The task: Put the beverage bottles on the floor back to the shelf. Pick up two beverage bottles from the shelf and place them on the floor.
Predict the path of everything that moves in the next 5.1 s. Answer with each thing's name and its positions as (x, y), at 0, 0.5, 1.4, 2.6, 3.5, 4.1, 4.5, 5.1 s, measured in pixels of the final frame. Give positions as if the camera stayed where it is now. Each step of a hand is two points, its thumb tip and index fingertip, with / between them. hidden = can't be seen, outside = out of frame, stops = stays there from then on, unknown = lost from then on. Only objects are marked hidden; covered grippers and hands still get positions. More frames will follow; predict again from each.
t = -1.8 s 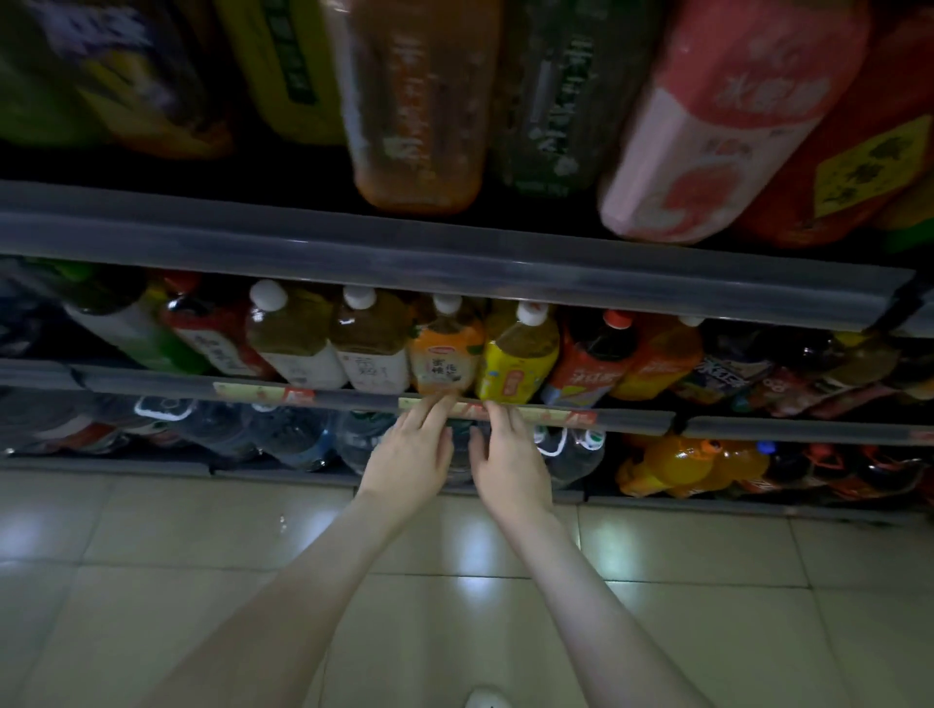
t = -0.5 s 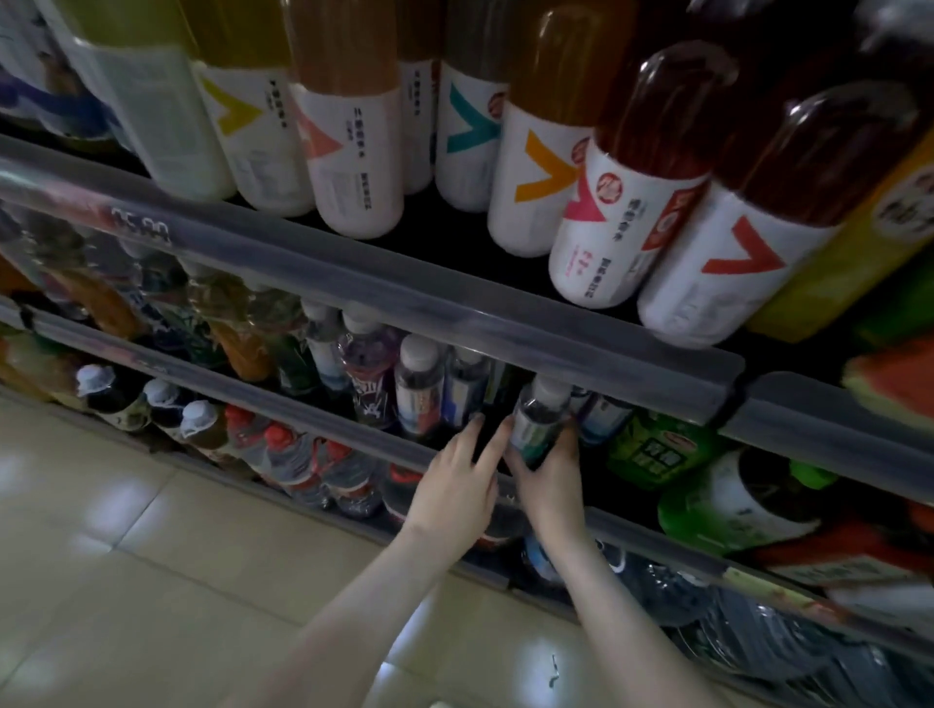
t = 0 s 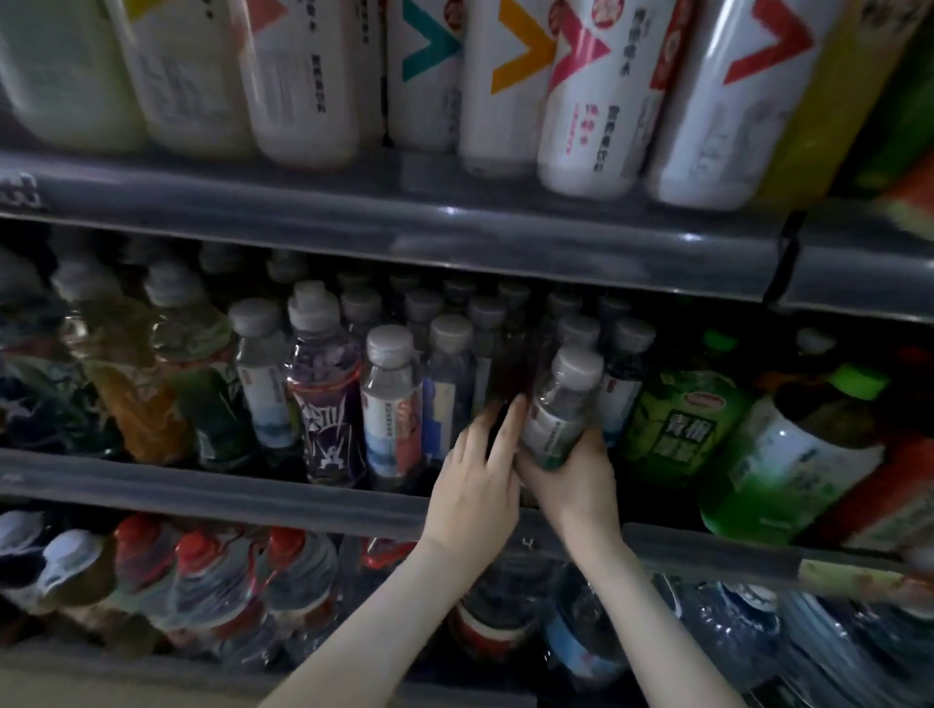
clear soda water bottle with teal and white label: (559, 410) (658, 455) (645, 434) (633, 440) (578, 435) (706, 451) (683, 449) (575, 459)
clear soda water bottle with pink and white label: (391, 409) (391, 409) (391, 409) (391, 409) (409, 413) (525, 437) (557, 420) (556, 423)
left hand: (511, 460)/(514, 398) (524, 466)/(522, 400) (579, 424)/(527, 362) (522, 433)/(514, 376) (425, 445)/(373, 375) (562, 470)/(519, 406) (588, 434)/(527, 361) (391, 420)/(336, 378)
right hand: (515, 445)/(560, 424) (615, 466)/(661, 456) (617, 461)/(650, 441) (581, 472)/(630, 448) (525, 460)/(573, 433) (636, 469)/(699, 451) (620, 471)/(676, 445) (510, 497)/(566, 456)

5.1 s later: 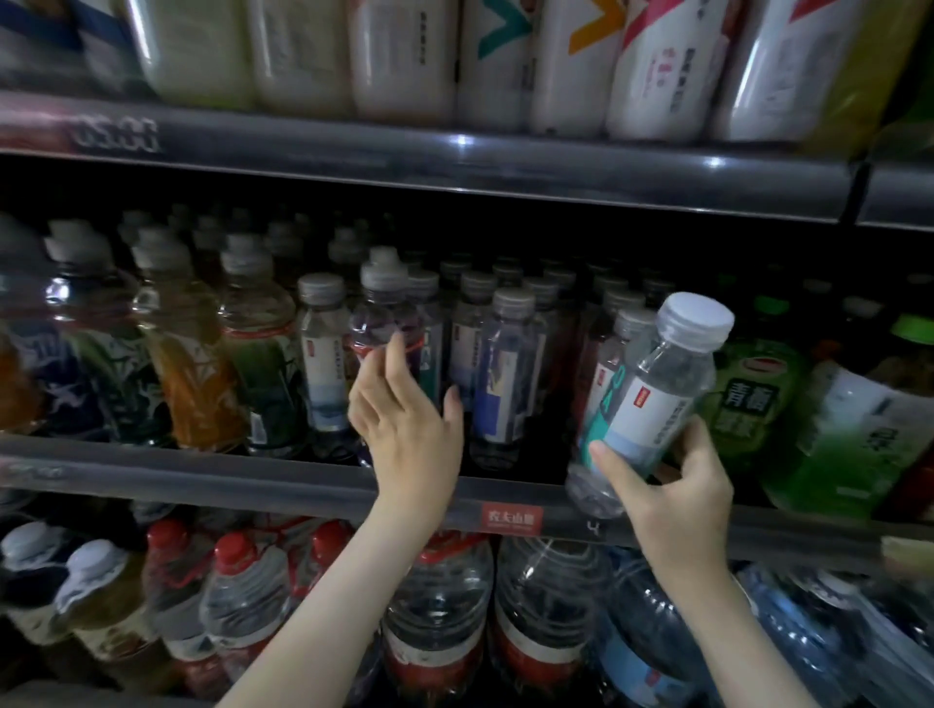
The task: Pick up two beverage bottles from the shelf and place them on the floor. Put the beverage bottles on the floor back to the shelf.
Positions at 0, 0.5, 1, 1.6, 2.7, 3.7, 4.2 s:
clear soda water bottle with teal and white label: (647, 404) (496, 391) (415, 377) (387, 364) stops
purple sports drink bottle: (385, 350) (345, 363) (249, 392) outside outside outside (99, 354)
left hand: (444, 392)/(395, 341) (387, 386)/(315, 359) (306, 423)/(240, 381) outside/(3, 319) outside outside (142, 361)/(47, 277)
right hand: (587, 444)/(638, 401) (435, 431)/(478, 386) (375, 424)/(423, 382) outside outside outside (105, 365)/(125, 366)

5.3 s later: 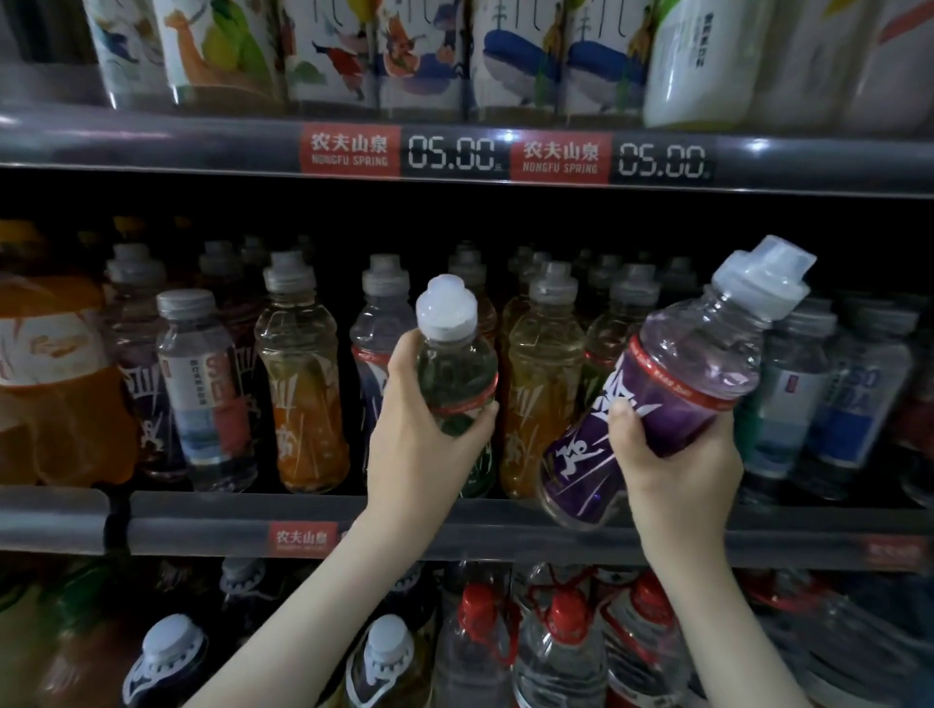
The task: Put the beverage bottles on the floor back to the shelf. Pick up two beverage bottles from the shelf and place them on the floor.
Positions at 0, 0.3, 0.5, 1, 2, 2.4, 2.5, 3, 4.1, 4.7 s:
purple sports drink bottle: (664, 394) (719, 405) (697, 420) (570, 435) (850, 459) (849, 433) (836, 430) (839, 439) (320, 405) (337, 383)
green sports drink bottle: (455, 380) (476, 371) (479, 370) (471, 382) stops
green sports drink bottle: (620, 336) (620, 336) (620, 336) (620, 336) (672, 424) (640, 388) (657, 369) (616, 371) stops
clear soda water bottle with pink and white label: (204, 394) (204, 394) (204, 394) (204, 394) (204, 394) (204, 394) (204, 394) (204, 394) (235, 368) (161, 394)
left hand: (500, 402)/(433, 323) (510, 380)/(441, 307) (518, 387)/(438, 318) (404, 418)/(389, 357) (679, 465)/(693, 409) (672, 421)/(657, 321) (670, 409)/(669, 296) (643, 410)/(658, 337) (255, 416)/(183, 369) (199, 427)/(141, 386)
right hand: (628, 405)/(657, 384) (689, 411)/(712, 399) (673, 425)/(694, 420) (525, 448)/(561, 427) (815, 463)/(843, 448) (802, 432)/(839, 424) (781, 421)/(829, 423) (775, 443)/(815, 435) (266, 425)/(323, 396) (258, 411)/(335, 378)

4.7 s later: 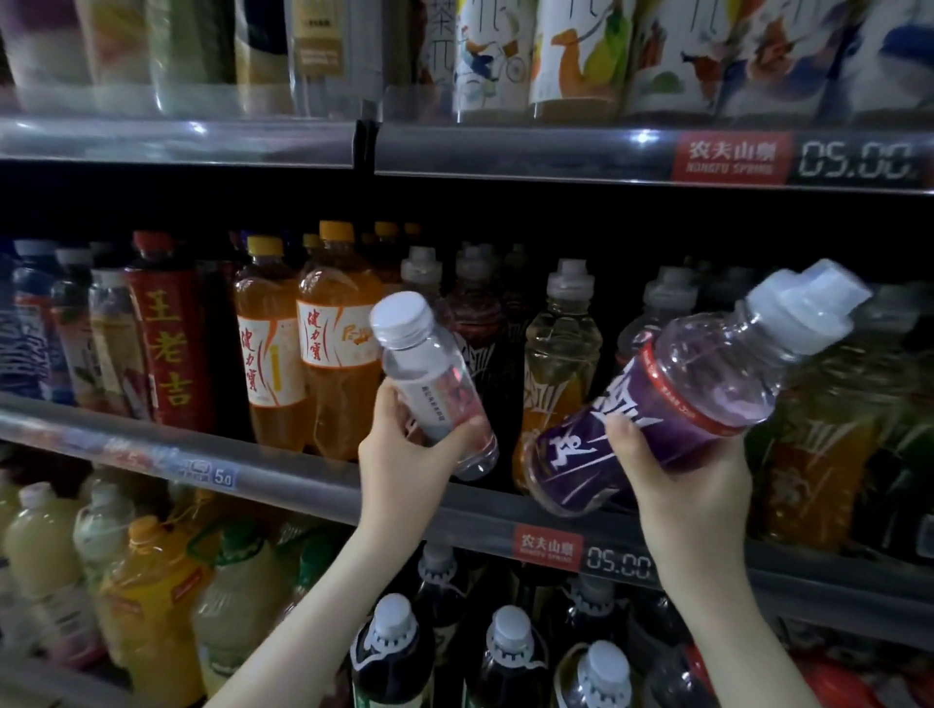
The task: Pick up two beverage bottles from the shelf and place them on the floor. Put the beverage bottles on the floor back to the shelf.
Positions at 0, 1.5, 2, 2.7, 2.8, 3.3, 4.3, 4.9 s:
purple sports drink bottle: (679, 397) (493, 379) stops
green sports drink bottle: (906, 413) (906, 413) (906, 413) outside outside outside stops
clear soda water bottle with pink and white label: (435, 387) (840, 463) outside outside outside outside outside outside
left hand: (479, 423)/(434, 378) (893, 559)/(858, 400) outside outside outside outside outside outside
right hand: (618, 418)/(645, 391) (828, 501)/(863, 441) outside outside outside outside outside outside

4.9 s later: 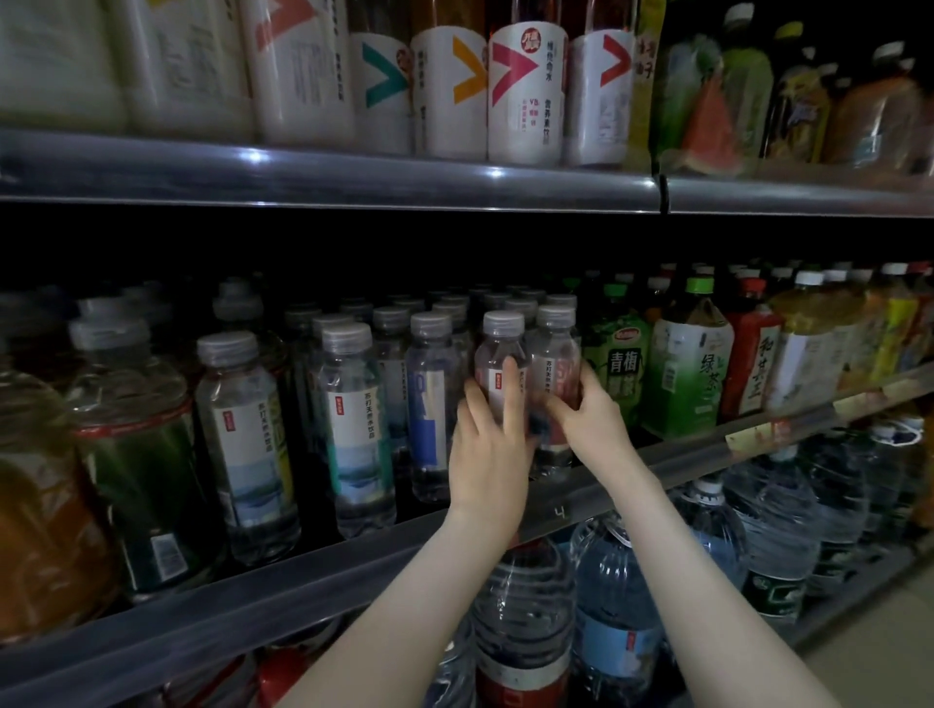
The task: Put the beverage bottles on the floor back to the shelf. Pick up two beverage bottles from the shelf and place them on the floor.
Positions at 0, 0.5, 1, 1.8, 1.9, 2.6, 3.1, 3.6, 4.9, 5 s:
green sports drink bottle: (139, 453) (139, 453) (139, 453) (139, 453) (128, 456) (183, 449) (143, 468) outside outside outside
orange sports drink bottle: (37, 496) (37, 496) (37, 496) (37, 496) (37, 496) (30, 436) outside outside outside outside
left hand: (534, 458)/(492, 369) (412, 461)/(404, 382) (367, 489)/(362, 391) (40, 518)/outside (71, 518)/outside (54, 503)/outside outside outside outside outside
right hand: (539, 390)/(558, 360) (449, 426)/(489, 352) (418, 458)/(464, 401) (97, 475)/(183, 361) (80, 490)/(161, 377) (161, 473)/(280, 360) (141, 487)/(269, 374) outside/(39, 369) (43, 466)/(147, 353) (52, 464)/(154, 349)

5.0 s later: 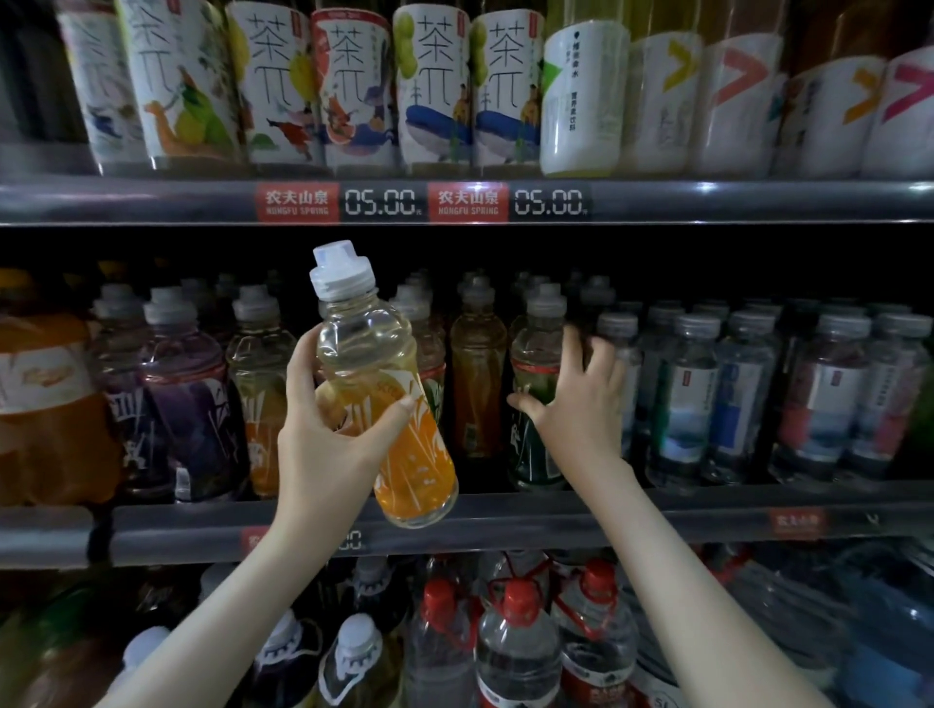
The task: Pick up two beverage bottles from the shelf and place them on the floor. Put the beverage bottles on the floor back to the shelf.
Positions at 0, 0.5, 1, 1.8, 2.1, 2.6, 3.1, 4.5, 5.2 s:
green sports drink bottle: (419, 372) (419, 372) (419, 372) (418, 382) (391, 408) (394, 379) (597, 403) (478, 411) (463, 393)
green sports drink bottle: (540, 390) (557, 381) stops
orange sports drink bottle: (384, 390) (422, 406) (357, 418) (500, 387) (490, 395) (487, 358) stops
left hand: (412, 400)/(334, 322) (444, 418)/(369, 336) (386, 423)/(314, 342) (447, 396)/(383, 323) (438, 430)/(364, 341) (434, 399)/(338, 314) (633, 419)/(553, 327) (317, 455)/(291, 403) (378, 434)/(328, 392)
right hand: (514, 387)/(573, 320) (600, 388)/(606, 326) (527, 380)/(555, 319) (474, 421)/(527, 381) (470, 419)/(529, 381) (569, 402)/(590, 353) (663, 385)/(724, 343) (446, 451)/(476, 413) (416, 431)/(457, 392)

